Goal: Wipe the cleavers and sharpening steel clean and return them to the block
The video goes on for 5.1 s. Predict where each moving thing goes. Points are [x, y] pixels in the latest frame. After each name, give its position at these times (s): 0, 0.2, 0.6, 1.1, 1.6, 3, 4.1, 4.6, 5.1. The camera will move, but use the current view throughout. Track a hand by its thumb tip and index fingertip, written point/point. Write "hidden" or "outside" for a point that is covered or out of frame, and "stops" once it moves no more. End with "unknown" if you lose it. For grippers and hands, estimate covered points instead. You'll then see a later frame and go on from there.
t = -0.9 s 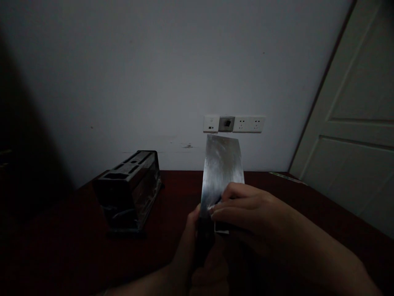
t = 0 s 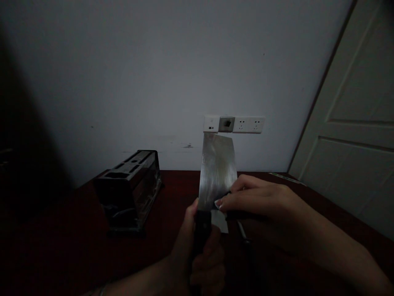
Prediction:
black-handled steel cleaver: [214, 185] [214, 186] [210, 180] [209, 173] [200, 176] [203, 175] [205, 178] [208, 183] [208, 188]
black and white wiping cloth: [231, 209] [231, 205] [238, 199] [240, 198] [240, 198] [225, 207] [228, 214] [227, 217] [223, 219]
left hand: [201, 204]/[204, 254] [200, 203]/[205, 250] [202, 208]/[211, 240] [209, 216]/[218, 231] [207, 210]/[210, 224] [223, 216]/[216, 222] [222, 220]/[222, 227] [225, 224]/[224, 232] [227, 229]/[228, 237]
right hand: [237, 211]/[215, 219] [238, 205]/[214, 205] [240, 197]/[219, 193] [243, 195]/[223, 188] [244, 196]/[225, 190] [224, 207]/[210, 206] [223, 215]/[212, 220] [224, 214]/[214, 224] unknown

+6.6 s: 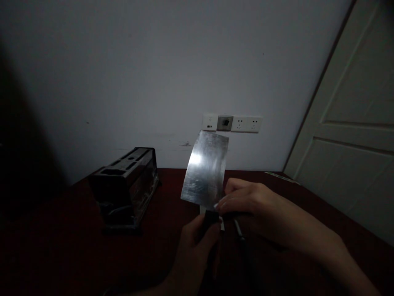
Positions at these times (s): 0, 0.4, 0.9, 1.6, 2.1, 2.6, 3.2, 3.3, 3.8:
black and white wiping cloth: [231, 214] [240, 199] [233, 206] [222, 221] [222, 219] [223, 217] [229, 213] [224, 213] [226, 211]
left hand: [223, 221]/[223, 232] [221, 218]/[220, 228] [221, 220]/[222, 232] [227, 231]/[225, 241] [224, 227]/[224, 235] [223, 225]/[221, 237] [223, 226]/[223, 235] [222, 225]/[222, 237] [221, 219]/[221, 229]
right hand: [226, 213]/[214, 223] [240, 201]/[226, 207] [226, 212]/[217, 209] [219, 215]/[212, 227] [220, 214]/[214, 231] [227, 215]/[212, 228] [238, 214]/[220, 218] [231, 214]/[213, 216] [235, 211]/[221, 215]

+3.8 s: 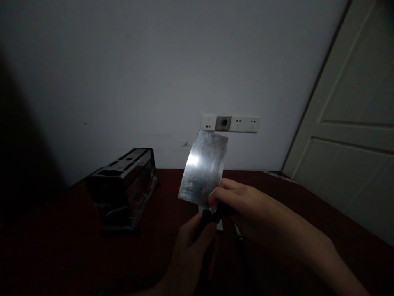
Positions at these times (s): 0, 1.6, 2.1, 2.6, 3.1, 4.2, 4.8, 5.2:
black-handled steel cleaver: [202, 181] [196, 174] [196, 177] [194, 174] [188, 171] [189, 174] stops
black and white wiping cloth: [223, 210] hidden hidden [158, 248] stops
left hand: [218, 219]/[219, 229] [210, 214]/[216, 216] [211, 214]/[216, 216] [208, 209]/[209, 221] [208, 209]/[206, 204] [208, 213]/[207, 208] [212, 207]/[210, 201] [209, 207]/[208, 199]

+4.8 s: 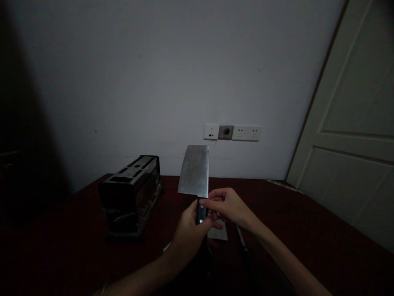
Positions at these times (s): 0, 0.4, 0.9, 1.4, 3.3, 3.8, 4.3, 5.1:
black-handled steel cleaver: [196, 184] [196, 182] [191, 191] [191, 192] [126, 86] [125, 107] [124, 110] [122, 116]
left hand: [218, 214]/[215, 208] [215, 215]/[213, 206] [208, 211]/[206, 208] [191, 248]/[209, 227] [125, 28]/[129, 30] [120, 56]/[122, 55] [118, 54]/[121, 59] [126, 58]/[125, 68]
right hand: [199, 202]/[206, 206] [200, 199]/[206, 212] [193, 202]/[201, 215] [195, 200]/[204, 213] [260, 189]/[261, 187] unknown

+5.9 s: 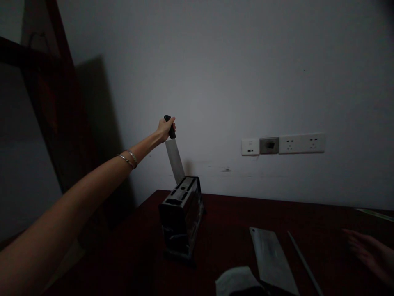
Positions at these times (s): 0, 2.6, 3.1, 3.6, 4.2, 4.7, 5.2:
black-handled steel cleaver: [174, 152] [179, 166] [180, 171] [182, 174] stops
left hand: [175, 118]/[173, 121] [184, 139]/[183, 142] [185, 148]/[184, 151] [188, 155]/[185, 157] [189, 161]/[186, 162] [189, 162]/[186, 163] [189, 164]/[187, 164]

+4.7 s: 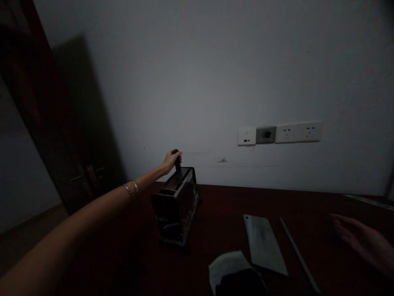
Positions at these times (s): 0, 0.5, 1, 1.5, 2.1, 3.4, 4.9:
left hand: [183, 153]/[180, 153] [183, 154]/[181, 154] [184, 157]/[180, 152] [185, 161]/[180, 153] [173, 121]/[167, 103] [233, 213]/[229, 204] [231, 214]/[228, 204]
right hand: [341, 225]/[335, 217] [340, 225]/[335, 216] [340, 225]/[336, 217] [342, 227]/[337, 217] [341, 225]/[336, 217] [343, 219]/[336, 217] [252, 268]/[265, 275]

